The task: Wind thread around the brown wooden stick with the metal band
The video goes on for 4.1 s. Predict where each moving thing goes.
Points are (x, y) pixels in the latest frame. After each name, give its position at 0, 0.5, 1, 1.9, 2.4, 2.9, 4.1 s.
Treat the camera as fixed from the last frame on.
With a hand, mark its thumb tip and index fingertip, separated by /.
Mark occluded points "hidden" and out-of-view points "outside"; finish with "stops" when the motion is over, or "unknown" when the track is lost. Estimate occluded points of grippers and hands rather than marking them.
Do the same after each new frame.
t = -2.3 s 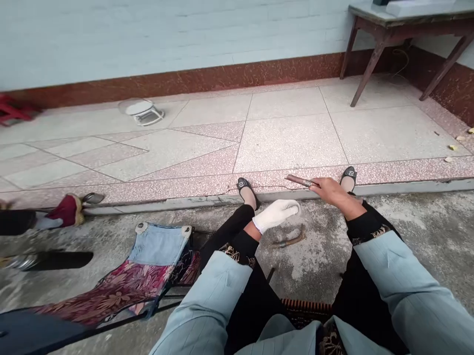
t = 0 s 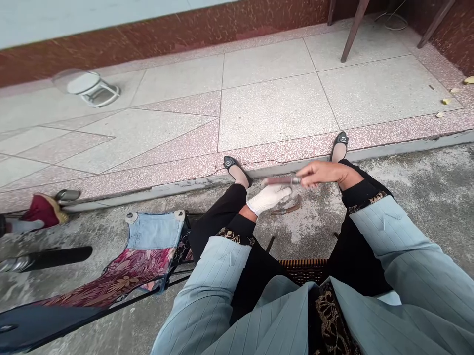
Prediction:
brown wooden stick with metal band: (296, 180) (308, 187) (300, 158) (308, 172) (302, 169) (298, 170) (302, 174)
right hand: (303, 188)/(300, 190) (308, 189)/(312, 190) (301, 163)/(303, 168) (308, 179)/(310, 181) (304, 174)/(307, 177) (302, 181)/(298, 184) (304, 181)/(307, 182)

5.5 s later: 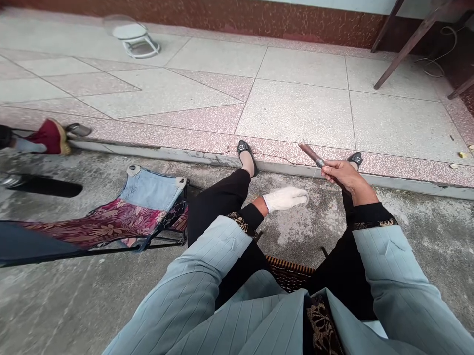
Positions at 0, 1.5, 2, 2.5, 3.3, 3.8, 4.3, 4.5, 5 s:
brown wooden stick with metal band: (321, 164) (312, 198) (309, 182) (315, 163) (320, 188) (322, 162) (316, 189) (315, 171) (319, 173)
left hand: (308, 199)/(304, 203) (307, 190)/(307, 194) (305, 185)/(310, 175) (304, 184)/(306, 189) (302, 194)/(300, 197) (305, 196)/(304, 201) (296, 180)/(296, 185) (307, 200)/(303, 206) (302, 187)/(302, 193)
right hand: (321, 168)/(322, 172) (316, 202)/(308, 202) (309, 187)/(314, 192) (314, 165)/(314, 174) (313, 191)/(317, 193) (320, 163)/(319, 170) (318, 193)/(313, 196) (313, 172)/(316, 180) (319, 178)/(318, 184)

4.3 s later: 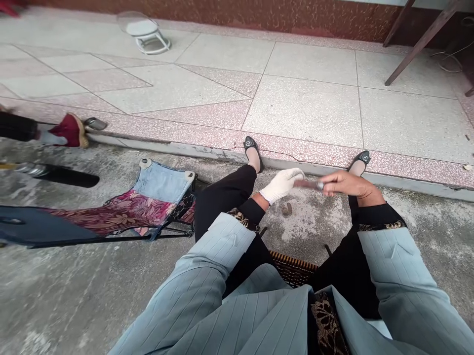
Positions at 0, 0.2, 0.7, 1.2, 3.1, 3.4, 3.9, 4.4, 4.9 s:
brown wooden stick with metal band: (321, 186) (321, 168) (325, 170) (352, 148) (335, 157) (323, 170) (332, 161) (316, 207) (321, 176)
left hand: (302, 177)/(302, 182) (312, 197)/(308, 203) (307, 184)/(307, 190) (309, 184)/(309, 193) (306, 189)/(303, 194) (308, 195)/(304, 200) (310, 197)/(306, 201) (301, 181)/(299, 186) (307, 191)/(304, 197)
right hand: (324, 190)/(319, 194) (320, 169)/(322, 177) (326, 176)/(324, 181) (356, 148)/(343, 150) (332, 159)/(330, 167) (316, 177)/(323, 180) (331, 162)/(334, 171) (316, 192)/(312, 189) (317, 181)/(323, 184)

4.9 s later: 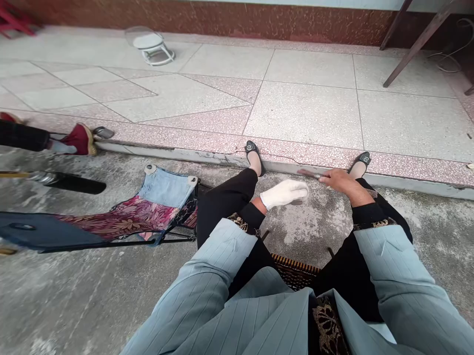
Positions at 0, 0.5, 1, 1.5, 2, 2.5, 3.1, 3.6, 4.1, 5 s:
brown wooden stick with metal band: (321, 177) (330, 160) (320, 199) (323, 168) (320, 173) (322, 180) (313, 207) (322, 185) (324, 171) (319, 181)
right hand: (317, 182)/(323, 185) (330, 161)/(330, 169) (319, 198)/(324, 202) (323, 170)/(327, 180) (319, 175)/(321, 180) (323, 185)/(327, 192) (317, 209)/(324, 212) (319, 189)/(326, 192) (321, 173)/(325, 181) (317, 186)/(323, 190)

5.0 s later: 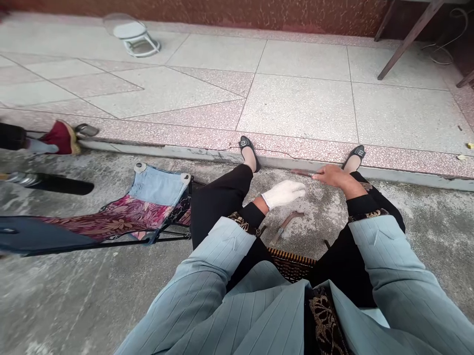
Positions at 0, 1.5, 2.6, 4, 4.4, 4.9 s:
brown wooden stick with metal band: (314, 176) (313, 176) (312, 208) (307, 196) (305, 202) (313, 200)
left hand: (305, 192)/(299, 197) (303, 184)/(298, 190) (304, 195)/(300, 199) (296, 181)/(295, 184) (301, 186)/(299, 191) (300, 186)/(299, 190)
right hand: (312, 180)/(318, 184) (314, 177)/(318, 186) (314, 209)/(320, 209) (310, 200)/(320, 203) (309, 203)/(315, 206) (314, 201)/(325, 203)

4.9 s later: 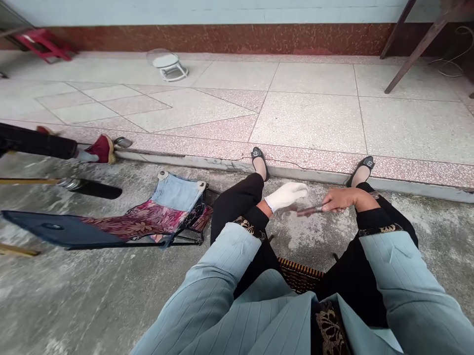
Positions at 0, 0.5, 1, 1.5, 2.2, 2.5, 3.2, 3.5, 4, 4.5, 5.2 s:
brown wooden stick with metal band: (321, 208) (324, 177) (324, 176) (324, 175) (325, 198) (336, 164) (328, 198) (322, 214) (327, 175) (324, 208) (327, 175)
left hand: (308, 194)/(307, 198) (315, 207)/(311, 213) (313, 199)/(309, 205) (310, 191)/(308, 198) (306, 189)/(307, 194) (319, 215)/(316, 220) (296, 179)/(297, 185) (305, 187)/(304, 193) (312, 201)/(310, 208) (313, 195)/(312, 201) (281, 169)/(294, 162)
right hand: (322, 209)/(333, 211) (321, 180)/(327, 185) (323, 180)/(326, 189) (329, 174)/(325, 181) (326, 199)/(329, 204) (334, 164)/(337, 172) (330, 203)/(336, 209) (327, 215)/(333, 220) (324, 179)/(329, 185) (327, 211)/(335, 215) (324, 172)/(321, 178)

